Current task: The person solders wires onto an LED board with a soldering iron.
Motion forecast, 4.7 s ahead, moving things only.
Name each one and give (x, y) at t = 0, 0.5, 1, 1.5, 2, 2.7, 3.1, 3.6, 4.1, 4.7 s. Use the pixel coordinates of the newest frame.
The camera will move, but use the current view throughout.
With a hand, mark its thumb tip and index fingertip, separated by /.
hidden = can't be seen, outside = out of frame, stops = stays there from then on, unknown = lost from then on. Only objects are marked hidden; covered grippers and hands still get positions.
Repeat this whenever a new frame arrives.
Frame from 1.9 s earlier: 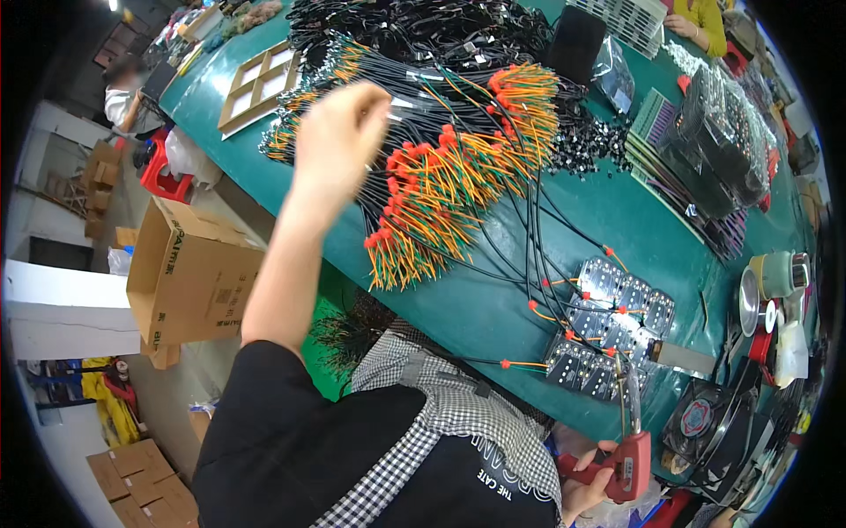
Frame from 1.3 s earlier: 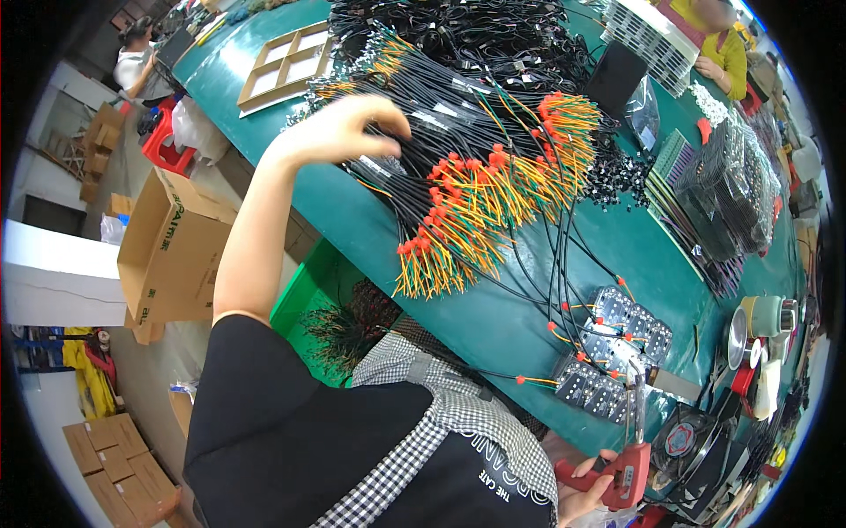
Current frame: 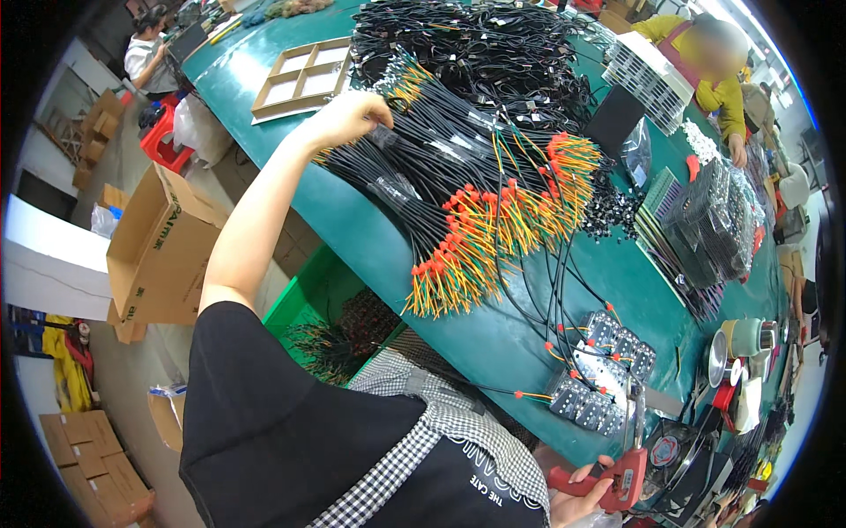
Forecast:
taped bundle of black cables with orange ends: (400, 153) (402, 155) (398, 160) (395, 147) (387, 162) (398, 170) stops
left hand: (377, 131)/(393, 121) (375, 132)/(382, 123) (372, 149)/(384, 130) (370, 126)/(383, 120) (362, 155)/(387, 142) (365, 57)/(369, 51) outside (472, 127)/(496, 117) (462, 139)/(488, 123) (473, 123)/(485, 117)
right hand: (598, 481)/(602, 462) (604, 484)/(619, 469) (614, 487)/(625, 470) (607, 481)/(625, 468) (596, 475)/(606, 456) (609, 480)/(616, 463) (603, 481)/(610, 464) (612, 477)/(629, 466) (610, 486)/(630, 474) (609, 484)/(628, 470)

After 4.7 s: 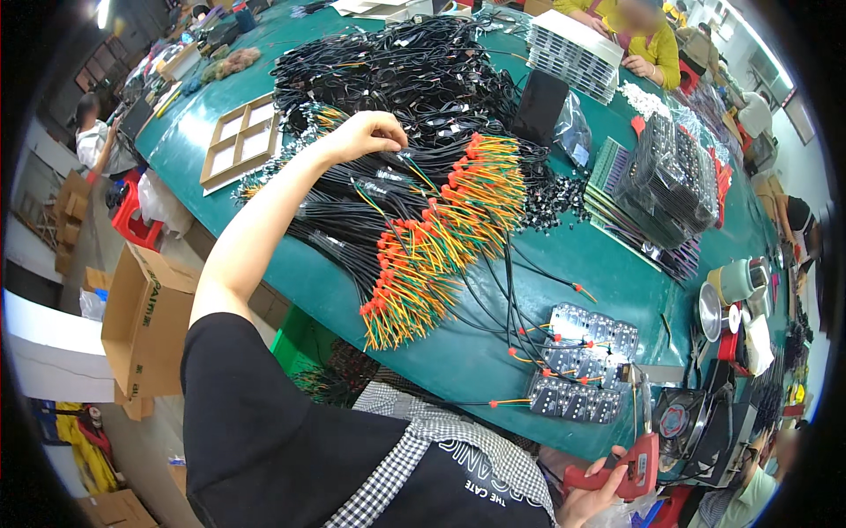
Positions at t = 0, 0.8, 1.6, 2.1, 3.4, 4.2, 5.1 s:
bundle of black cables with orange ends: (397, 148) (391, 42) (413, 168) (413, 168) (434, 168) (434, 143) (438, 146)
clear plastic wrap band: (394, 149) (385, 38) (330, 22) (310, 1) hidden hidden hidden
left hand: (397, 150)/(408, 141) outside outside outside (414, 203)/(438, 148) (403, 166)/(422, 155) (403, 149)/(428, 122)
right hand: (618, 468)/(636, 449) (624, 462)/(632, 444) (629, 470)/(638, 452) (635, 474)/(641, 456) (628, 471)/(637, 457) stops

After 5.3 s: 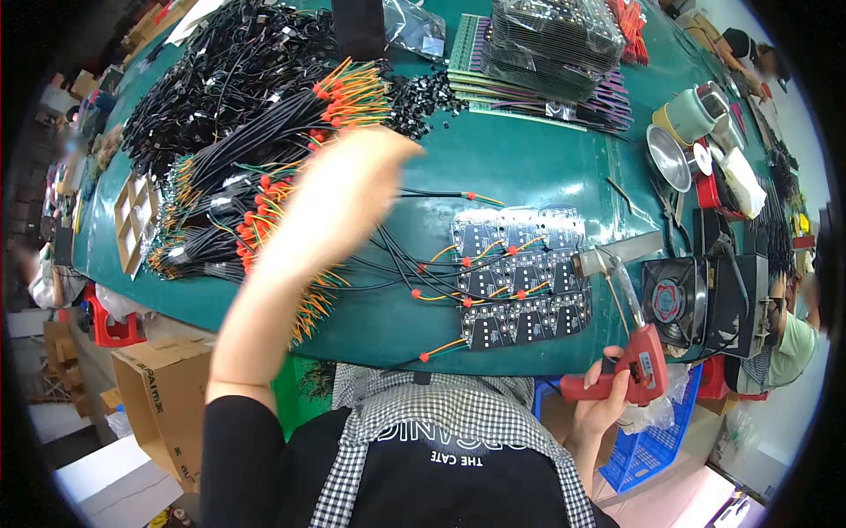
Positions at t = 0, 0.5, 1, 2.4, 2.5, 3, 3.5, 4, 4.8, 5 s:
red soldering gun: (642, 363) (641, 371) (643, 377) (585, 436) (586, 436) (584, 437) (594, 426) (588, 430) (611, 414) (615, 406)
black cable with orange and green leads: (420, 194) (378, 198) (424, 226) (408, 267) (409, 267) (410, 267) (413, 268) (409, 268) (410, 268) (429, 298)
left hand: (385, 174)/(403, 148) (475, 201)/(474, 192) (537, 260)/(535, 256) (476, 359)/(500, 340) (483, 355)/(498, 343) (483, 354)/(497, 342) (486, 349)/(496, 337) (487, 339)/(494, 337) (498, 341)/(496, 337) (477, 321)/(477, 309)
right hand: (626, 371)/(631, 343) (625, 380)/(632, 348) (625, 390)/(631, 355) (548, 457)/(561, 420) (547, 457)/(561, 420) (543, 452)/(560, 417) (563, 444)/(562, 409) (550, 452)/(562, 414) (590, 433)/(578, 402) (596, 425)/(591, 390)

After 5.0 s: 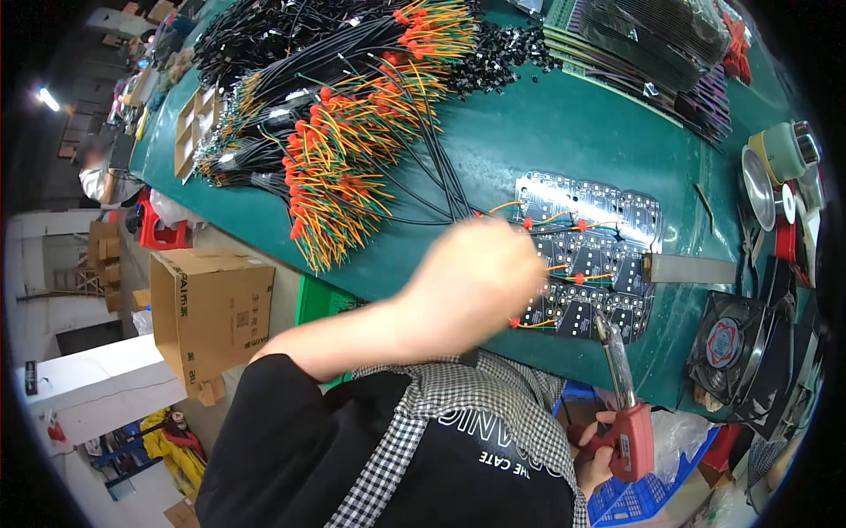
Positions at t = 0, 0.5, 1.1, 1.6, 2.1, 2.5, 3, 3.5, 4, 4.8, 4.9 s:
red soldering gun: (632, 438) (631, 441) (616, 460) (611, 458) (604, 460) (603, 457) (625, 455) (621, 450) (608, 451) (634, 442) (642, 442)
black cable with orange and green leads: hidden (415, 47) (476, 222) (473, 224) (474, 225) (476, 225) (476, 225) (476, 223) (474, 221) (471, 217) (462, 216)
left hand: (521, 292)/(525, 279) (447, 52)/(446, 39) (575, 330)/(577, 325) (572, 327)/(578, 322) unknown
right hand: (607, 453)/(614, 412) (604, 454)/(615, 413) (587, 468)/(600, 431) (575, 445)/(586, 431) (571, 452)/(584, 437) (562, 453)/(575, 433) (600, 467)/(600, 425) (596, 460)/(607, 419) (569, 448)/(584, 427) (604, 457)/(618, 411) (621, 454)/(634, 410)

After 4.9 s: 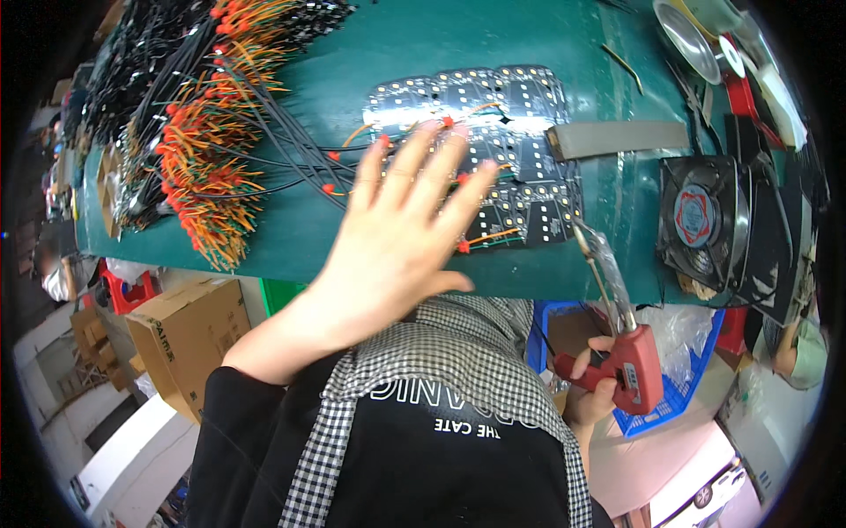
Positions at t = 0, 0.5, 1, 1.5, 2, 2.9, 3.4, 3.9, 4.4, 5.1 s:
red soldering gun: (634, 367) (655, 339) (656, 339) (657, 349) (667, 304) (672, 370) (653, 353) (625, 336) (570, 310) (568, 312)
black LED board panel: (478, 156) (474, 156) (451, 135) (332, 9) (322, 189) (327, 259) hidden hidden hidden hidden
black cable with orange and green leads: (321, 189) (371, 221) (347, 190) hidden hidden hidden hidden hidden hidden hidden
black cable with orange and green leads: (324, 174) (398, 241) (373, 210) hidden hidden hidden hidden hidden hidden hidden
left hand: (444, 261)/(467, 177) (351, 192)/(367, 107) (330, 127)/(359, 60) unknown
right hand: (610, 388)/(618, 329) (643, 362)/(640, 310) (646, 359)/(647, 307) (645, 365)/(650, 315) (658, 324)/(640, 275) (659, 386)/(663, 331) (642, 374)/(643, 320) (588, 370)/(608, 288) (513, 341)/(530, 279) (498, 346)/(526, 291)

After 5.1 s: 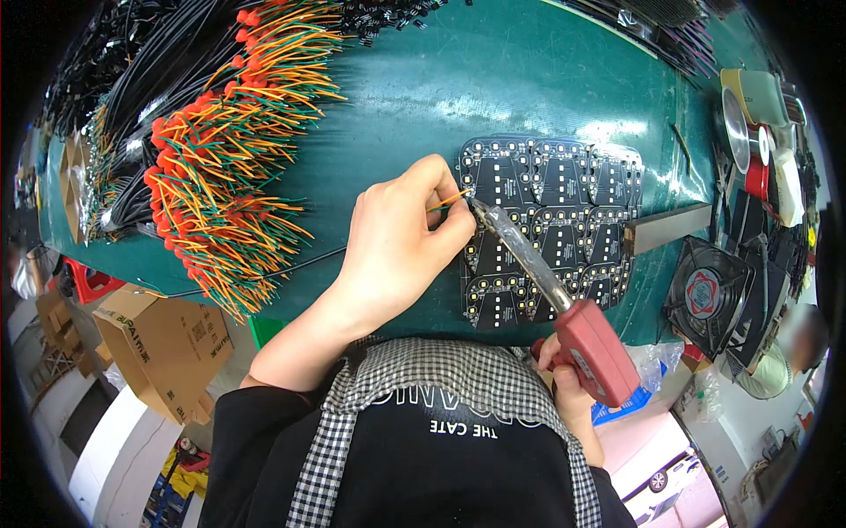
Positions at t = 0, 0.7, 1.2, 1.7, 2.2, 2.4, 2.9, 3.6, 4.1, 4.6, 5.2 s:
red soldering gun: (595, 347) (607, 335) (599, 333) (621, 339) (626, 329) (626, 326) (634, 332) (639, 336) (645, 336) (640, 357) (632, 354)
bundle of black cables with orange ends: (168, 59) (168, 59) (168, 59) (168, 59) (168, 59) (168, 59) (205, 18) outside (343, 16) (351, 28) (390, 29)
left hand: (460, 209)/(441, 207) (449, 191)/(442, 193) (448, 198)/(439, 198) (445, 189)/(441, 191) (200, 119)/(181, 85) (153, 56)/(133, 11) (211, 28)/outside (418, 1)/outside (463, 18)/(469, 1) (531, 57)/(559, 21) (484, 177)/(483, 173)
right hand: (539, 374)/(556, 321) (572, 368)/(571, 299) (552, 360)/(565, 300) (586, 369)/(585, 299) (606, 354)/(602, 290) (604, 353)/(601, 294) (609, 354)/(612, 299) (616, 356)/(622, 302) (624, 353)/(630, 305) (618, 376)/(625, 321) (613, 377)/(612, 319)

